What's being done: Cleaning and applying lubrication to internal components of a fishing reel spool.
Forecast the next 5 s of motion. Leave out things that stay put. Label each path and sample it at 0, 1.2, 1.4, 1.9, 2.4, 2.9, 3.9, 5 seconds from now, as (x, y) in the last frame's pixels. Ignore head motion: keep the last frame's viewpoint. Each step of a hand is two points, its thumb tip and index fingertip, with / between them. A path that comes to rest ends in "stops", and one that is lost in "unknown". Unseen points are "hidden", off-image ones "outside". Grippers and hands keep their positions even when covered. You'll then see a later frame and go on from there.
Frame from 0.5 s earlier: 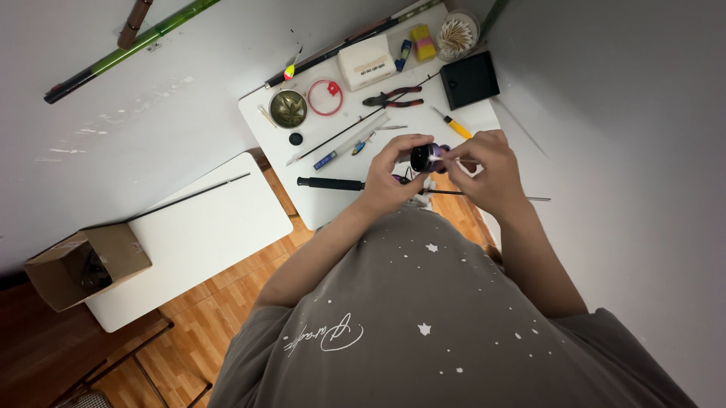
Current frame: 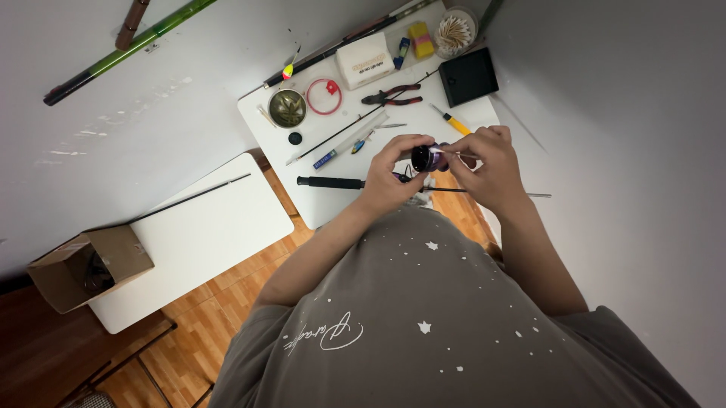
left hand: (425, 172)/(430, 139) (424, 173)/(426, 141) (426, 177)/(430, 147) (427, 172)/(426, 147) (430, 173)/(413, 126) (426, 175)/(417, 127) (433, 184)/(421, 130) (426, 171)/(410, 123)

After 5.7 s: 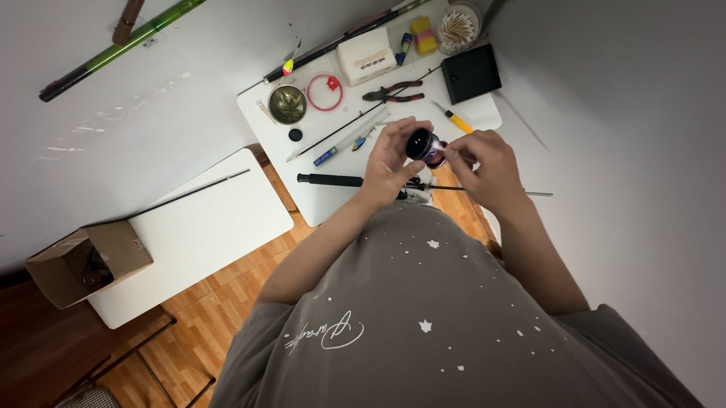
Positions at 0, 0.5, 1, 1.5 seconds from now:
left hand: (425, 165)/(413, 119) (426, 169)/(413, 121) (418, 175)/(417, 125) (413, 178)/(416, 131)
right hand: (449, 152)/(453, 151) (442, 158)/(444, 157) (445, 157)/(448, 158) (441, 168)/(440, 169)

